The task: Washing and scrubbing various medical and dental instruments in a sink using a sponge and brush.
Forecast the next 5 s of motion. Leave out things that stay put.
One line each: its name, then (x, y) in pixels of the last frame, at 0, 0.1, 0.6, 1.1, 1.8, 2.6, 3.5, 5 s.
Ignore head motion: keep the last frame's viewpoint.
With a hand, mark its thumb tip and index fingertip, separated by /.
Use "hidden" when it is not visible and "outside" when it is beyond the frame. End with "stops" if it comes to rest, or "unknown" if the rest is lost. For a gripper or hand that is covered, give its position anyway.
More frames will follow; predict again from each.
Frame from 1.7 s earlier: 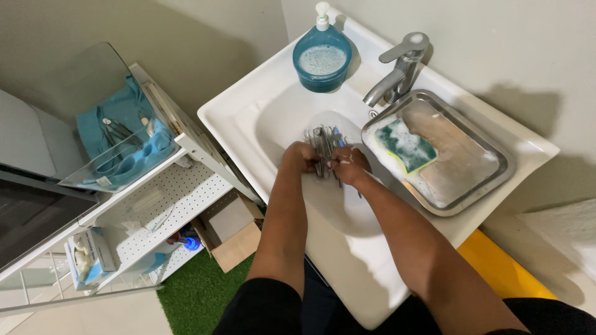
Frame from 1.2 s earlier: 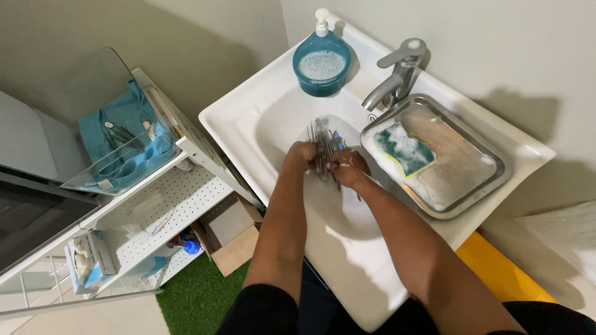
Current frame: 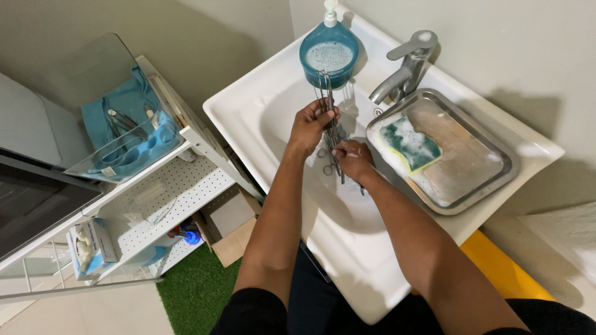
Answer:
bunch of dental mirrors and probes: (327, 107) (327, 107) (313, 125) (307, 139) (308, 130) (308, 111) (124, 108) (102, 115)
left hand: (332, 112)/(334, 103) (334, 111)/(335, 103) (321, 129)/(319, 128) (316, 141)/(315, 141) (315, 137)/(312, 136) (312, 113)/(313, 104) (171, 102)/(174, 100) (131, 126)/(128, 125)
right hand: (335, 151)/(337, 150) (335, 151)/(337, 150) (333, 152)/(343, 132) (333, 152)/(342, 129) (332, 150)/(341, 127) (319, 144)/(322, 127) (179, 116)/(178, 128) (128, 117)/(128, 122)

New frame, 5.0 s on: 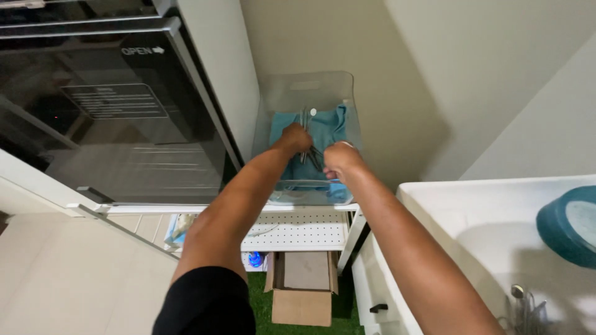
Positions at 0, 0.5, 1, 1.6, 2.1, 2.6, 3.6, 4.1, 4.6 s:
bunch of dental mirrors and probes: (304, 136) (299, 163) (296, 166) (299, 161) (301, 164) (300, 166) (315, 165) stops
bunch of steel scissors and dental tools: hidden hidden hidden hidden hidden hidden hidden (497, 331) (490, 321)
left hand: (305, 149)/(302, 146) (305, 159)/(300, 157) (299, 160)/(296, 162) (301, 161)/(299, 166) (298, 164)/(296, 166) (296, 158)/(293, 151) (324, 117)/(320, 114) (484, 317)/(480, 307) (492, 322)/(479, 303)
right hand: (329, 156)/(324, 159) (325, 162)/(318, 160) (324, 161)/(321, 162) (322, 159)/(315, 158) (322, 163)/(310, 161) (327, 169)/(319, 166) (456, 231)/(454, 222) outside/(505, 331) (468, 334)/(499, 324)

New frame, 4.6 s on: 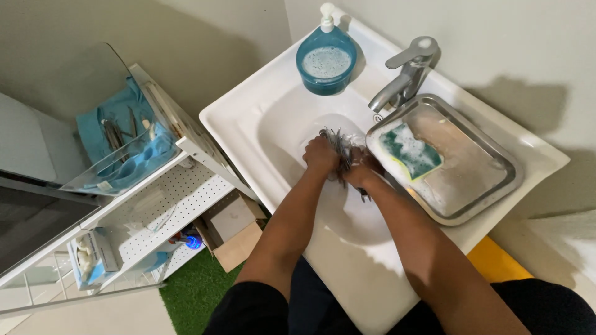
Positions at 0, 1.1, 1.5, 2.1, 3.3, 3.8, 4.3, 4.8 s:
bunch of steel scissors and dental tools: (339, 154) (330, 159) (328, 159) (328, 140) (329, 140) (325, 144) (304, 128) (308, 121)
left hand: (334, 155)/(323, 149) (336, 157)/(321, 152) (325, 153)/(320, 155) (334, 133)/(338, 128) (337, 131)/(334, 129) (322, 120)/(325, 123) (306, 118)/(309, 112) (306, 105)/(309, 108)
right hand: (335, 175)/(352, 151) (338, 179)/(335, 166) (336, 182)/(336, 173) (343, 151)/(331, 155) (337, 148)/(334, 156) (326, 169)/(328, 171) (325, 183)/(330, 195) (325, 176)/(342, 165)

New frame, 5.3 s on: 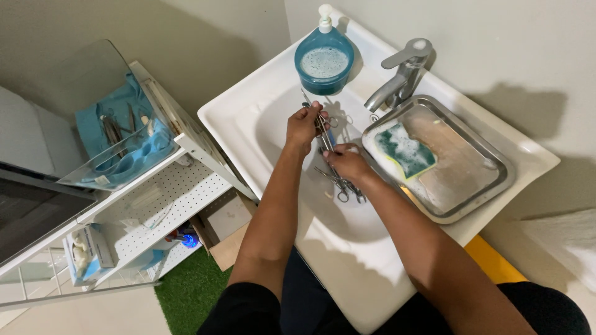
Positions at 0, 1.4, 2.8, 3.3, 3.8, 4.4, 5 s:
bunch of steel scissors and dental tools: (318, 122) (325, 131) (324, 157) (312, 154) (313, 153) (319, 161) (323, 156)
chrome faucet lever: (407, 54) (407, 54) (409, 41) stops
left hand: (318, 103)/(323, 110) (332, 127)/(334, 124) (337, 156)/(340, 162) (314, 149)/(313, 153) (314, 146)/(314, 151) (275, 149)/(274, 152) (296, 136)/(294, 138)
right hand: (326, 154)/(333, 160) (330, 148)/(337, 139) (366, 91)/(362, 96) (346, 110)/(339, 124) (338, 105)/(335, 124) (316, 108)/(324, 108) (316, 107)/(323, 110)

